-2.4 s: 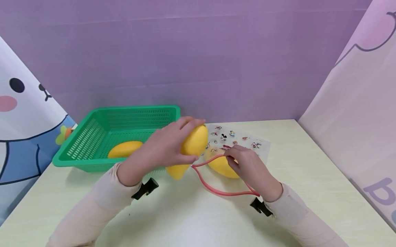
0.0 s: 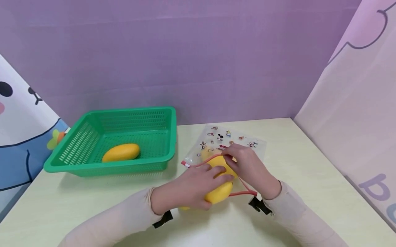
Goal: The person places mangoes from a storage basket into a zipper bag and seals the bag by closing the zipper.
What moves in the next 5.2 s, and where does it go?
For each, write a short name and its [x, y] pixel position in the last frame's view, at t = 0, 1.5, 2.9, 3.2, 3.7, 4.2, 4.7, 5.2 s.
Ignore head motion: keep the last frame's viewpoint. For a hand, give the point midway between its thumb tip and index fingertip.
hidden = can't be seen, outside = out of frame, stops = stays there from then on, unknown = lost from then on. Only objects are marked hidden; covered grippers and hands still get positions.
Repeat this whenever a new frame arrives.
large yellow mango: [209, 191] [214, 192] [213, 191] [214, 192] [216, 191] [218, 189] [220, 187] [221, 184]
yellow mango: [219, 163] [219, 163] [219, 160] [219, 160] [220, 158] [221, 156] [221, 154] [222, 153]
left hand: [221, 190] [228, 188] [227, 186] [227, 187] [230, 182] [232, 179] [232, 176] [234, 175]

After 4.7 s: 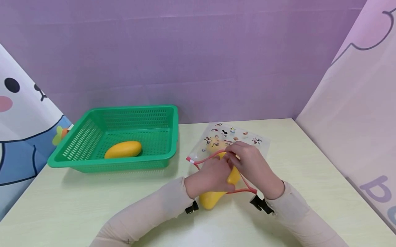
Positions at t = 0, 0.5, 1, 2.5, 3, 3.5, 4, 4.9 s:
large yellow mango: [220, 186] [221, 183] [222, 180] [221, 168] [220, 167] stops
yellow mango: [222, 153] [223, 152] [225, 150] [230, 145] stops
left hand: [232, 175] [234, 174] [235, 174] [234, 168] [234, 168] [234, 167] [232, 168] [230, 181]

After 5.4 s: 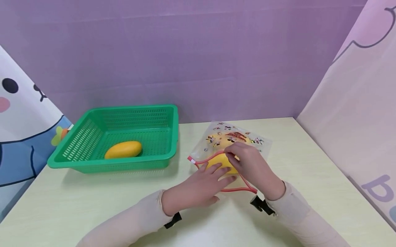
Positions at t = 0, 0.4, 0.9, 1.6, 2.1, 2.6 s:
left hand: [225, 190] [220, 195] [206, 191] [189, 174] [173, 163] unknown

